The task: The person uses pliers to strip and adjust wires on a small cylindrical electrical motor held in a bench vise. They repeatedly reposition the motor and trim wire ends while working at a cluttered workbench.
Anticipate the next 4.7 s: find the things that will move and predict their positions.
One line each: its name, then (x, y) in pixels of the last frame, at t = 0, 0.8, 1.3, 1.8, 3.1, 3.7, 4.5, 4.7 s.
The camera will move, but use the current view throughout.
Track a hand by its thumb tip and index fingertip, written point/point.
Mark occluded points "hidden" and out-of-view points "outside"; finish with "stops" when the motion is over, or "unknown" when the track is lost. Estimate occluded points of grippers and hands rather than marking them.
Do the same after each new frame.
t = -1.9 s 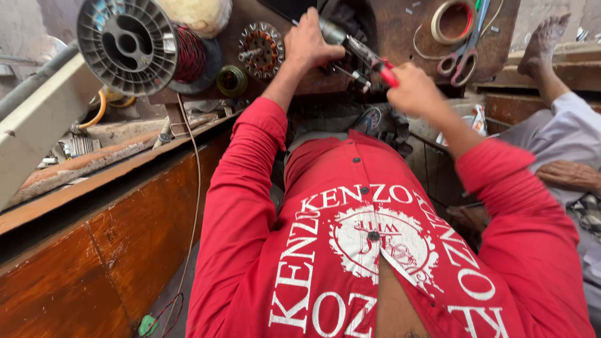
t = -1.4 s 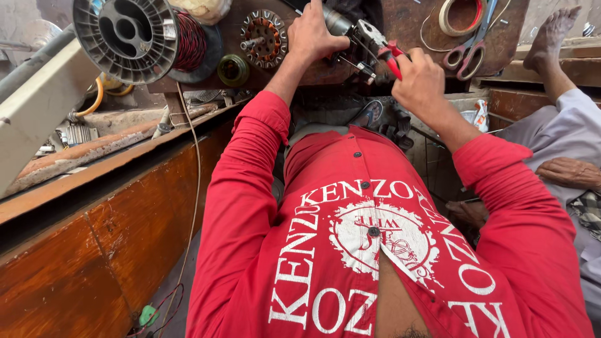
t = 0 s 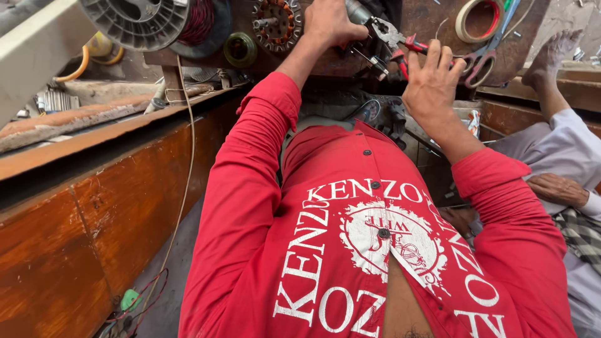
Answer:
small cylindrical motor with bracket: (359, 18) (360, 31) (359, 14) stops
left hand: (365, 29)/(349, 9) (367, 33)/(353, 38) (363, 29)/(346, 23) (364, 28)/(347, 15) (363, 29)/outside (363, 29)/outside (363, 30)/outside (364, 28)/(345, 2)
right hand: (417, 76)/(417, 57) (420, 81)/(419, 71) (424, 74)/(421, 50) (414, 83)/(406, 77) (422, 68)/(422, 52) (424, 68)/(425, 55) (422, 75)/(421, 63) (428, 72)/(426, 45)

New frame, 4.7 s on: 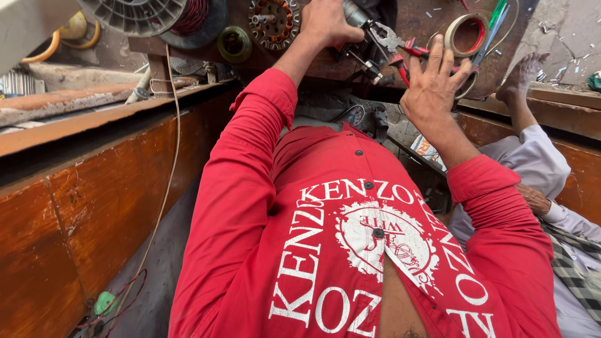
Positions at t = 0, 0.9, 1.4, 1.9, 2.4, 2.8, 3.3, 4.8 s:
left hand: (358, 35)/(341, 8) (360, 34)/(342, 15) (359, 33)/(343, 9) (358, 34)/(340, 20) (358, 34)/(343, 8) (359, 31)/(343, 18) (362, 29)/(343, 2) (358, 32)/(341, 29)
right hand: (416, 82)/(416, 55) (415, 82)/(416, 57) (408, 89)/(407, 73) (404, 87)/(404, 84) (408, 86)/(411, 72) (416, 76)/(421, 63) (412, 77)/(410, 53) (415, 76)/(418, 72)

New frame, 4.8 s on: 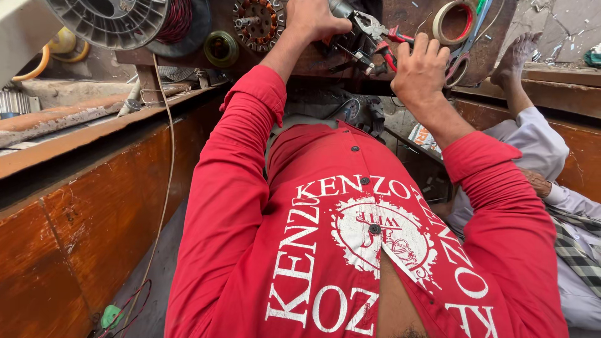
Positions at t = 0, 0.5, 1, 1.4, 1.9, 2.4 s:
red-handled pliers: (383, 36) (383, 46) (360, 93) (354, 81) (377, 120) (397, 114)
small cylindrical motor with bracket: (342, 12) (341, 11) (343, 10) (348, 12) (343, 20) (351, 38)
left hand: (344, 24)/(327, 23) (351, 26)/(331, 9) (346, 20)/(327, 1) (353, 22)/outside (354, 45)/outside (357, 42)/(349, 3)
right hand: (406, 65)/(408, 61) (406, 76)/(401, 63) (364, 122)/(366, 98) (362, 105)/(362, 80) (377, 148)/(380, 125) (393, 143)/(401, 123)

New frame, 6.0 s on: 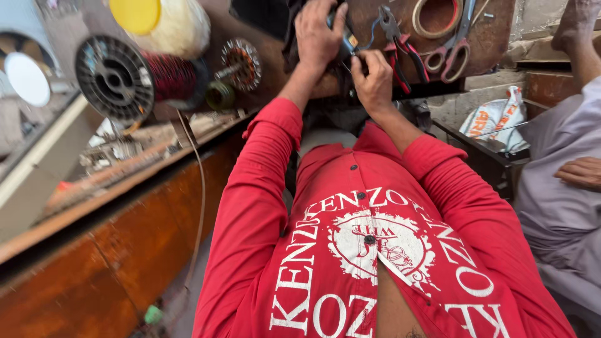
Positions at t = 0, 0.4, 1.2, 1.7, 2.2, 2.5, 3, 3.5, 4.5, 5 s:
red-handled pliers: (396, 39) (396, 39) (396, 39) (396, 39) (396, 39) (395, 40) (383, 67) (379, 90) stops
small cylindrical motor with bracket: (344, 38) (351, 46) (348, 50) (345, 54) (341, 47) (343, 44) (345, 48) (345, 44) (343, 43) (345, 48)
left hand: outside (353, 4)/outside (350, 70)/(333, 17) (352, 78)/(327, 22) (350, 68)/(329, 16) (358, 77)/(329, 12) (363, 78)/(325, 23) (357, 73)/(327, 13) (350, 71)/(329, 12) (351, 72)/(330, 16)
right hand: (355, 57)/(359, 56) (360, 62)/(364, 59) (365, 79)/(358, 85) (358, 85)/(355, 89) (386, 81)/(404, 63) (400, 79)/(415, 56) (396, 98)/(406, 87) (385, 120)/(389, 99) (383, 124)/(381, 104) (390, 119)/(388, 99)

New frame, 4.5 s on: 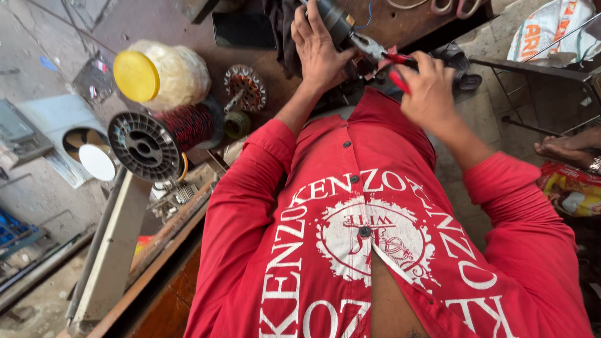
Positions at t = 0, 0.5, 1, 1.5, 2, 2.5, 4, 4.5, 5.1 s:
small cylindrical motor with bracket: (336, 23) (341, 26) (338, 30) (340, 32) (342, 34) (342, 37) hidden (344, 29) (346, 25)
left hand: (355, 47)/outside (356, 47)/(312, 1) (348, 43)/(307, 1) (349, 45)/(311, 1) (351, 44)/(316, 7) (352, 44)/(325, 10) unknown
right hand: (410, 89)/(400, 68) (417, 80)/(407, 60) (406, 85)/(398, 66) (408, 84)/(401, 68) (408, 82)/(401, 64) (411, 84)/(404, 65) (404, 89)/(396, 73) (410, 81)/(401, 59) (409, 89)/(400, 84)

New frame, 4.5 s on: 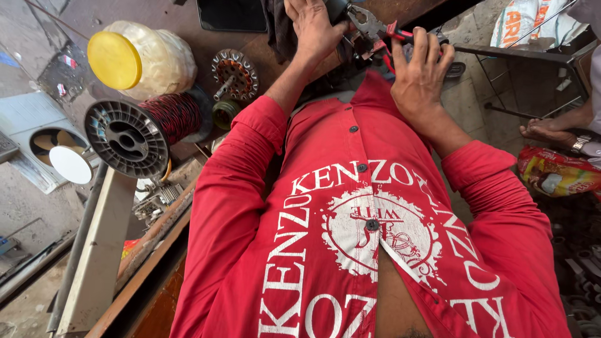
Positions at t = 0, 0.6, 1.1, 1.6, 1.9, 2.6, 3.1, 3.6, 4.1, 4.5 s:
red-handled pliers: (383, 36) (385, 36) (394, 27) (397, 28) (393, 32) (392, 20) (395, 22) (398, 28) (384, 38) (389, 41)
small cylindrical motor with bracket: (338, 10) (340, 6) outside (345, 5) (342, 7) outside (344, 6) (345, 6) outside outside
left hand: (354, 20)/outside (356, 19)/outside (348, 15)/outside (351, 17)/outside (352, 17)/outside (347, 13)/outside (351, 16)/outside (355, 17)/outside outside outside
right hand: (407, 64)/(398, 41) (406, 73)/(396, 69) (416, 53)/(413, 31) (416, 61)/(417, 51) (421, 64)/(412, 60) (420, 48)/(411, 28) (426, 52)/(422, 41) (431, 59)/(418, 54) (403, 75)/(398, 45) (404, 80)/(403, 50)

